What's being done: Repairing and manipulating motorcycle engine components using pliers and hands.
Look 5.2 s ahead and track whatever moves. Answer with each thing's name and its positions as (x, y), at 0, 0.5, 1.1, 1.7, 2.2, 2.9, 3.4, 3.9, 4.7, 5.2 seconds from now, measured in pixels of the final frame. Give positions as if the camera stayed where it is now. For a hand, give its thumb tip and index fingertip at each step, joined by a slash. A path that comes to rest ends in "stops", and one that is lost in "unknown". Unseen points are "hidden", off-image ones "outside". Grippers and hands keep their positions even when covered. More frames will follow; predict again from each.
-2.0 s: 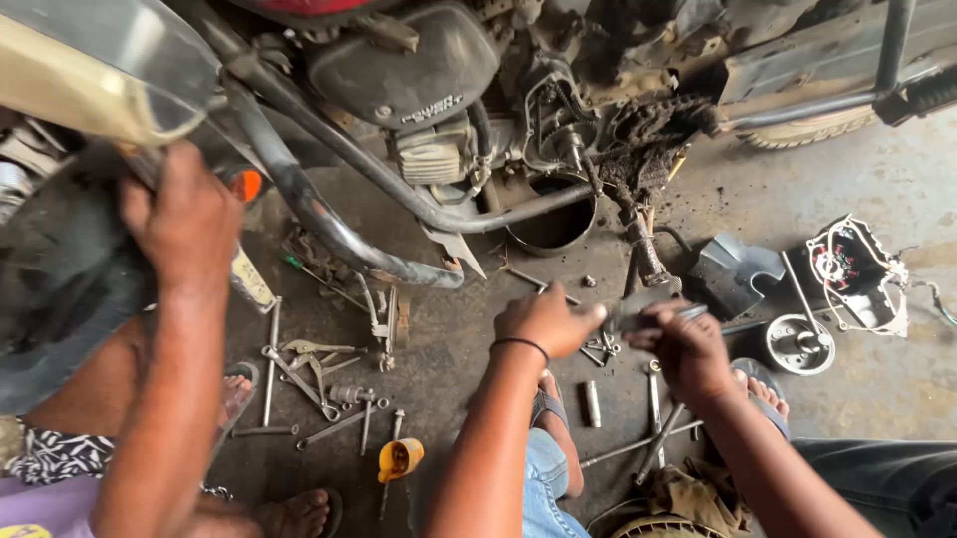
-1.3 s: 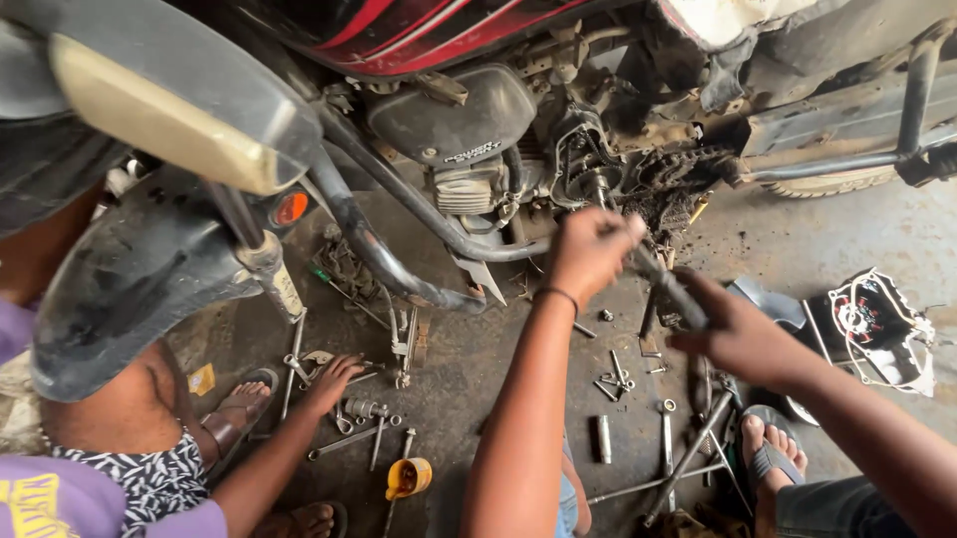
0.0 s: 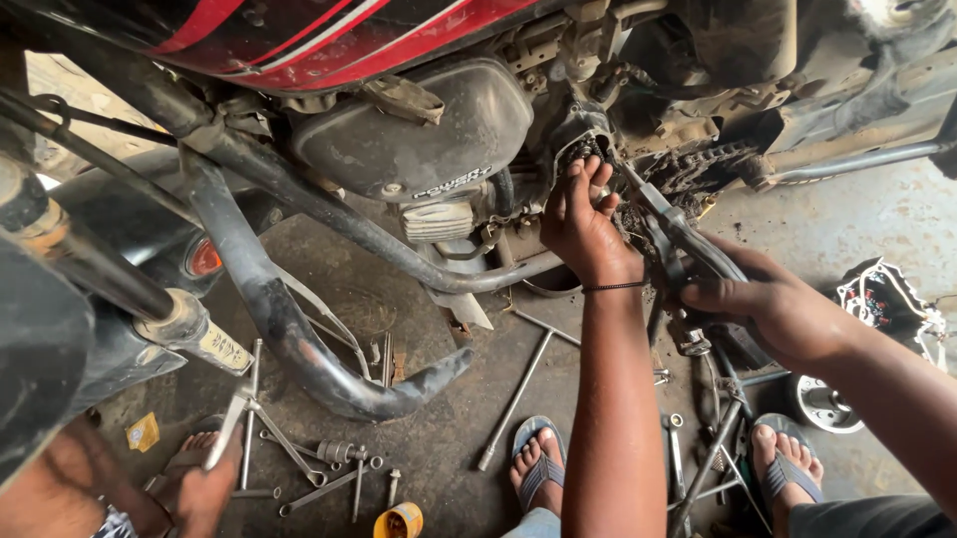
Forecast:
dark-handled pliers: (680, 236) (656, 219) (655, 218) (648, 212) (649, 205) (647, 198) (640, 199) stops
left hand: (574, 167)/(579, 159) (581, 168)/(582, 159) (601, 174)/(583, 161) (596, 174)/(580, 158) (596, 174)/(578, 157) (599, 167)/(579, 150) (592, 170)/(575, 151) (590, 172)/(570, 154) (579, 165)/(567, 159) (589, 172)/(571, 157)
right hand: (693, 294)/(672, 241) (672, 263)/(652, 245) (669, 263)/(649, 237) (661, 249)/(645, 238) (666, 232)/(641, 211) (661, 235)/(637, 201) (649, 237)/(629, 198) (646, 243)/(636, 193) (661, 236)/(639, 214) (659, 237)/(635, 207)

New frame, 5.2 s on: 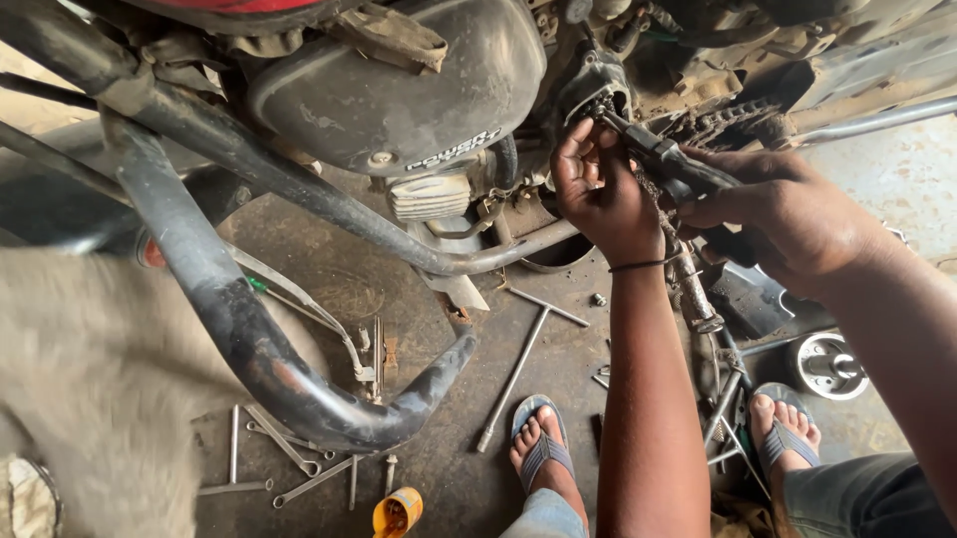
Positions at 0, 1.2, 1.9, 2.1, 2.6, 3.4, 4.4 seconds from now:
dark-handled pliers: (673, 164) (668, 167) (672, 159) (666, 155) (664, 163) (649, 162) (645, 156)
left hand: (611, 139)/(591, 122) (608, 143)/(588, 122) (615, 137)/(589, 117) (613, 138)/(584, 116) (632, 139)/(583, 115) (619, 143)/(579, 117) (599, 142)/(572, 111)
right hand: (695, 213)/(664, 179) (691, 211)/(660, 177) (698, 200)/(667, 160) (689, 210)/(660, 163) (684, 201)/(658, 163) (659, 216)/(641, 162) (663, 212)/(638, 160)

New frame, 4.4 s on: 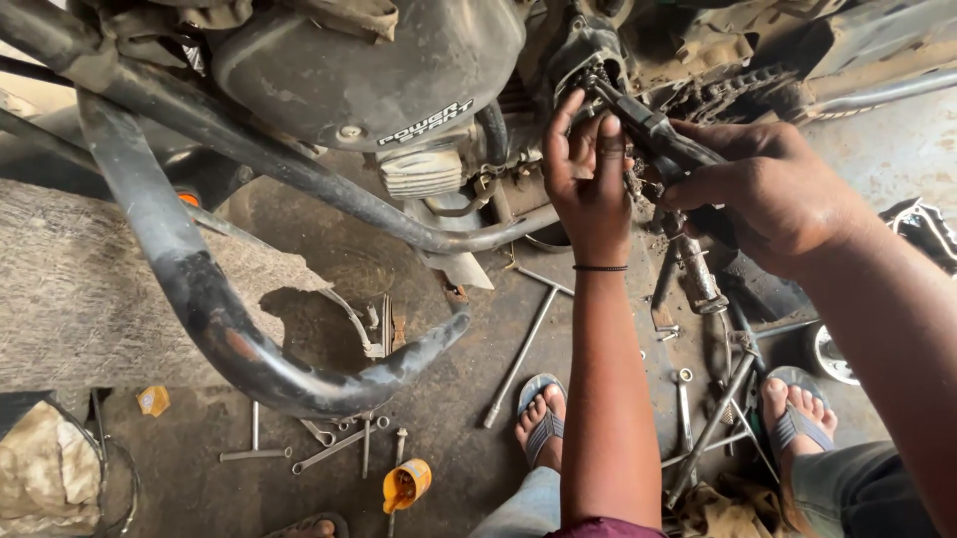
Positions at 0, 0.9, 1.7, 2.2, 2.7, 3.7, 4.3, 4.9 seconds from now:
dark-handled pliers: (661, 138) (649, 143) (657, 142) (657, 140) (660, 140) (655, 143) (650, 152) (640, 152)
left hand: (612, 124)/(584, 91) (580, 99)/(569, 100) (584, 104)/(570, 105) (584, 108)/(572, 106) (585, 109)/(571, 108) (569, 110)/(557, 102) (567, 109)/(559, 98) (569, 111)/(563, 98)
right hand: (677, 198)/(653, 142) (669, 195)/(646, 146) (686, 195)/(652, 145) (693, 184)/(665, 154) (688, 198)/(661, 154) (684, 197)/(654, 151) (670, 206)/(650, 150) (663, 210)/(641, 156)

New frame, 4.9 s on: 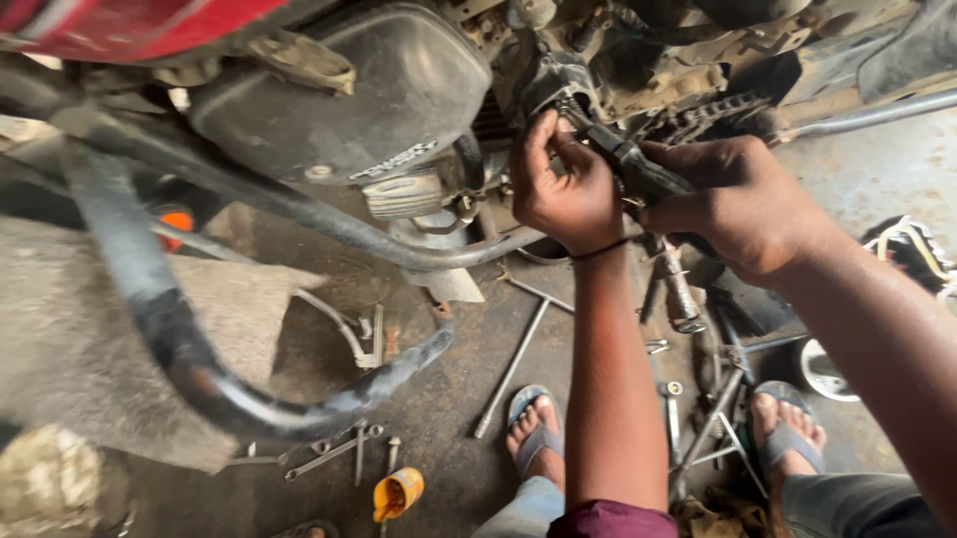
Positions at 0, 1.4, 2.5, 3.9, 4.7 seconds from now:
dark-handled pliers: (631, 161) (645, 157) (640, 166) (635, 176) (656, 432)
left hand: (559, 121)/(553, 109) (562, 122)/(560, 115) (564, 121)/(559, 117) (564, 135)/(566, 123) (736, 223)/(734, 224)
right hand: (655, 219)/(633, 164) (676, 211)/(643, 154) (664, 226)/(643, 161) (654, 233)/(636, 160) (665, 465)/(634, 430)

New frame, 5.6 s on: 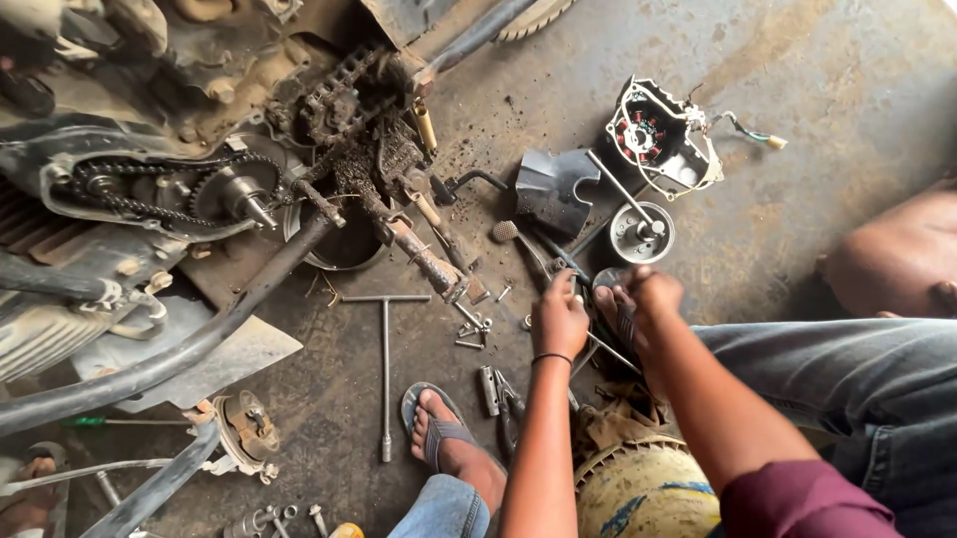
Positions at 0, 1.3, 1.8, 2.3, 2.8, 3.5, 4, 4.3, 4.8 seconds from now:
left hand: (576, 299)/(571, 272) (250, 318)/(218, 298) (191, 241)/(219, 220) outside outside outside (44, 173)/(80, 165) (160, 106)/(191, 103) (184, 124)/(210, 116)
right hand: (640, 272)/(632, 268) (553, 293)/(549, 287) (407, 287)/(406, 270) (349, 166)/(334, 129) (214, 93)/(201, 92) (223, 95)/(216, 89) (283, 119)/(282, 129) (325, 113)/(366, 116) (331, 121)/(364, 121)

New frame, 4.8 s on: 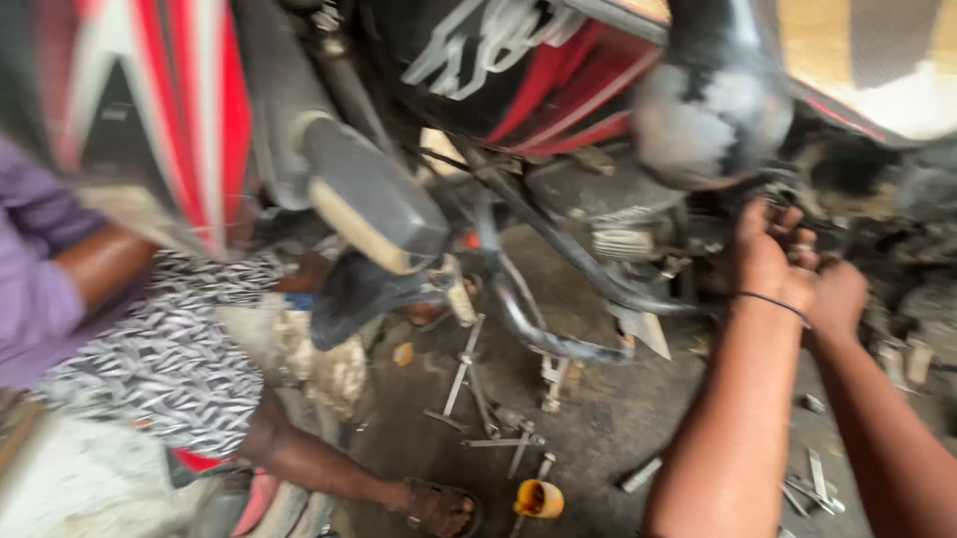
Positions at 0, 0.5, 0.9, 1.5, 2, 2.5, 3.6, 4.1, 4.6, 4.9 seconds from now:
thin metal rod tool: hidden hidden (749, 287) (728, 264) (729, 264) (724, 266) (720, 268) stops
left hand: (755, 200)/(773, 210) (721, 218)/(733, 238) (702, 220)/(715, 232) (723, 256)/(694, 256) (716, 251)/(701, 260) (709, 256)/(701, 260) (707, 259)/(694, 257) (712, 251)/(696, 263) (704, 250)/(695, 255) (716, 258)/(701, 256)
right hand: (789, 262)/(804, 281) (741, 276)/(747, 292) (780, 270)/(769, 274) (744, 266)/(762, 259) (747, 274)/(756, 266) (753, 283)/(754, 264) (758, 277)/(764, 265) (745, 268)/(726, 275) (748, 271)/(727, 277) (777, 286)/(760, 294)

